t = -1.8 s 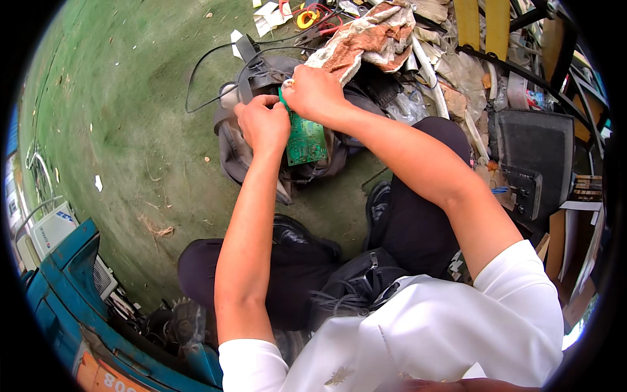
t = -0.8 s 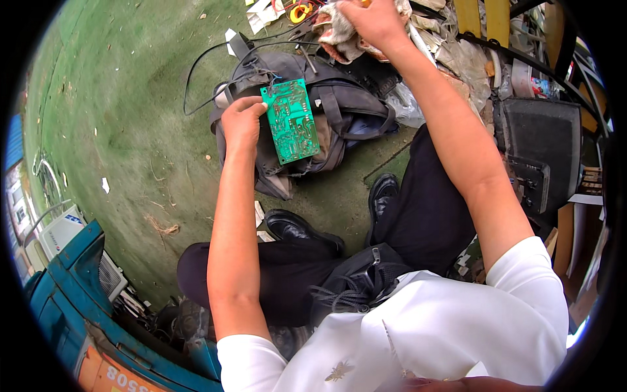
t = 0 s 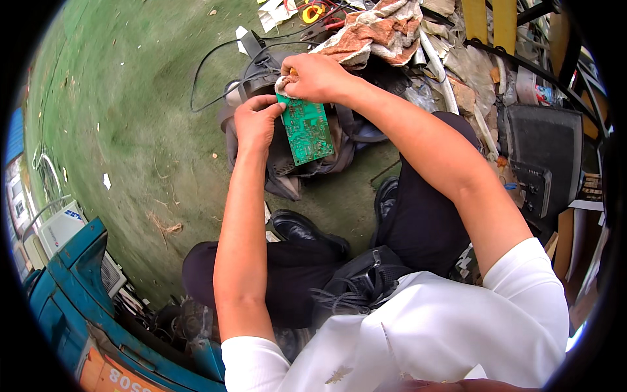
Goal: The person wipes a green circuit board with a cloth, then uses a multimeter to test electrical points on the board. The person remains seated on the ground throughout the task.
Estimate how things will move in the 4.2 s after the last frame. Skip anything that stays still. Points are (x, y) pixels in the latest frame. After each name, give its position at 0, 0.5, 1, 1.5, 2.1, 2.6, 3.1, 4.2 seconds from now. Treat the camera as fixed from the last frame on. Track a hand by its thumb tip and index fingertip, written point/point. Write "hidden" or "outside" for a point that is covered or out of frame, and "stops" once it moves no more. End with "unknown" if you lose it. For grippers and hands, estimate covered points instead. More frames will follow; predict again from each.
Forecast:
small yellow tool: (293, 72) (297, 71) (292, 73) (299, 56) (305, 50) (309, 51) (311, 49) (321, 51)
left hand: (284, 105)/(280, 99) (287, 108)/(284, 103) (284, 109)/(281, 106) (283, 109)/(278, 105) (289, 111)/(278, 105) (293, 115)/(282, 111) (295, 118)/(283, 121) (293, 119)/(282, 123)
right hand: (285, 89)/(290, 77) (283, 86)/(290, 79) (285, 85)/(293, 80) (285, 65)/(299, 61) (290, 57)/(303, 57) (296, 59)/(307, 58) (297, 58)/(308, 57) (306, 60)/(318, 59)

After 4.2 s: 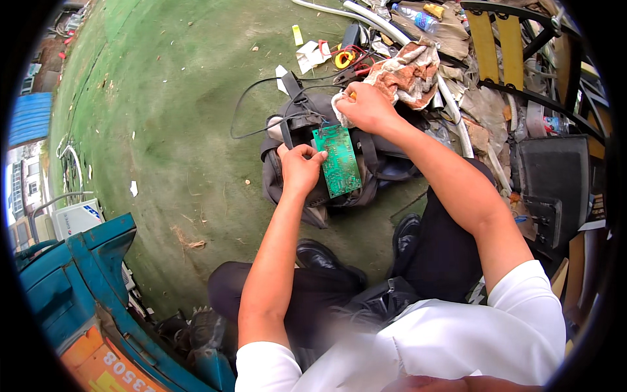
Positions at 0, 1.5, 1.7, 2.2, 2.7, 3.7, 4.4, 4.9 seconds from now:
small yellow tool: (353, 95) (354, 95) (354, 94) (341, 107) hidden hidden (346, 99) (358, 117)
right hand: (340, 102)/(350, 102) (343, 102)/(350, 99) (343, 102)/(350, 99) (331, 117)/(336, 112) (321, 133)/(323, 123) (326, 136)/(323, 128) (340, 100)/(340, 91) (350, 123)/(357, 124)

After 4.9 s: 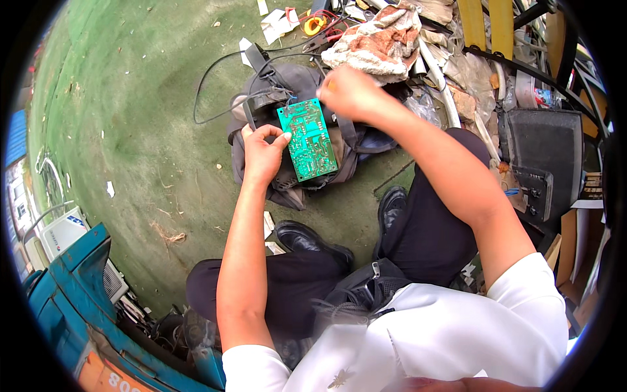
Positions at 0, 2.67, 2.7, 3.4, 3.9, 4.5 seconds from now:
clamp multimeter with yellow jaws: (317, 14) outside outside (351, 60) (265, 183) (241, 177)
small yellow tool: (330, 86) (237, 170) (239, 167) (249, 126) hidden hidden
red test lead: (330, 24) outside outside outside (489, 29) (322, 88)
black test lead: hidden (334, 5) (337, 1) (283, 30) (284, 57) (271, 62)
left hand: (289, 135)/(282, 136) (250, 174)/(264, 170) (253, 167)/(267, 164) (264, 111)/(287, 103) (267, 149)/(277, 143) (297, 187)/(268, 130)
right hand: (321, 94)/(329, 94) outside outside (346, 117)/(342, 62) (523, 230)/(527, 148) (342, 42)/(337, 17)

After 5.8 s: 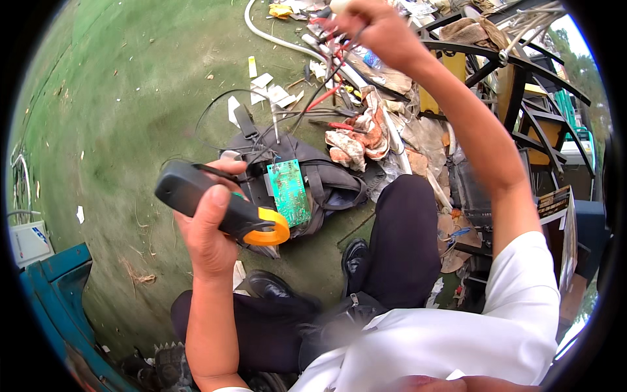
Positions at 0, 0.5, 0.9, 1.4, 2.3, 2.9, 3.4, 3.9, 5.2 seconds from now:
clamp multimeter with yellow jaws: (220, 206) (211, 218) (213, 230) (196, 233) (309, 188) (301, 190) (248, 177) (222, 201) (194, 214)
red test lead: (328, 69) (315, 94) (326, 164) (317, 154) (354, 131) (354, 131) (354, 131) (339, 150) (287, 126)
black test lead: (309, 103) (292, 129) (280, 183) (265, 173) (327, 153) (314, 148) (299, 143) (290, 150) (263, 146)
bent metal wrench: hidden hidden hidden hidden (315, 139) (350, 124) (365, 113) (347, 101) (347, 101)
left hand: (218, 190)/(217, 173) (187, 187)/(192, 178) (186, 200)/(190, 197) (153, 209)/(165, 204) (325, 173)/(318, 159) (314, 167)/(307, 163) (258, 146)/(256, 129) (219, 167)/(226, 142) (169, 175)/(221, 163)
right hand: (336, 25)/(342, 26) (334, 90)/(333, 81) (343, 140)/(347, 140) (330, 147)/(326, 137) (333, 142)/(327, 136) (355, 102)/(345, 117) (380, 110)/(379, 112) (333, 150)/(332, 148) (283, 147)/(286, 141)

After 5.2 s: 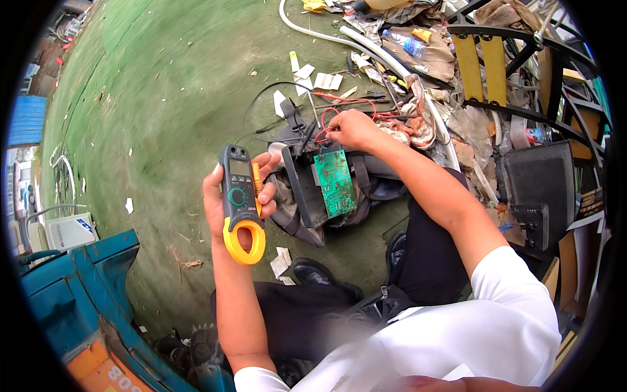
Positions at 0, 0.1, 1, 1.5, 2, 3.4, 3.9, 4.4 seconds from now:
clamp multimeter with yellow jaws: (240, 201) (239, 201) (267, 187) (293, 183) (270, 144) (252, 156) stops
red test lead: (328, 118) (325, 117) (335, 95) (347, 131) (369, 123) (340, 98) (359, 115) (359, 115)
black test lead: (306, 137) (303, 137) (318, 114) (359, 176) (359, 104) hidden (303, 143) (317, 139)
left hand: (217, 165)/(266, 154) (216, 167)/(266, 155) (253, 161)/(269, 136) (259, 151)/(317, 149) (297, 148)/(292, 153) (267, 161)/(275, 159) (249, 149)/(277, 151) (262, 149)/(272, 143)
right hand: (330, 138)/(333, 132) (329, 142)/(332, 136) (354, 116)/(346, 92) (339, 158)/(320, 154) (319, 152)/(322, 157) (351, 100)/(344, 94) (298, 166)/(295, 158) (318, 146)/(316, 145)

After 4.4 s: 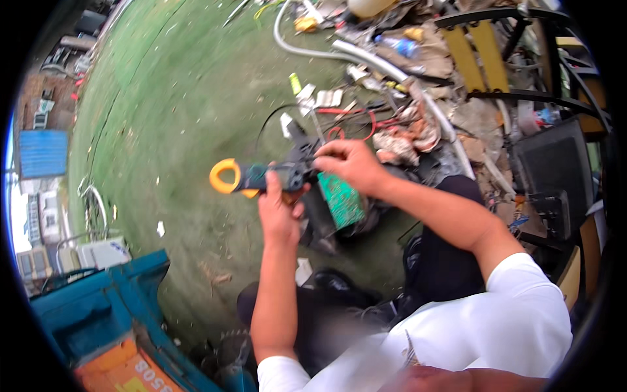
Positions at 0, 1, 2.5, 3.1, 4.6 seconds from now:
clamp multimeter with yellow jaws: (257, 177) (246, 188) (274, 182) (256, 181) (198, 196)
red test lead: (358, 122) (337, 147) (341, 137) (334, 138) (326, 145)
black test lead: (315, 157) (307, 169) (322, 163) (310, 153) (309, 161)
left hand: (267, 173)/(277, 166) (287, 189)/(273, 180) (327, 186)/(305, 171) (307, 185)/(288, 171) (238, 181)/(237, 179)
right hand: (317, 163)/(316, 163) (305, 196)/(302, 193) (324, 156)/(320, 159) (307, 171)/(310, 175) (379, 141)/(377, 96)

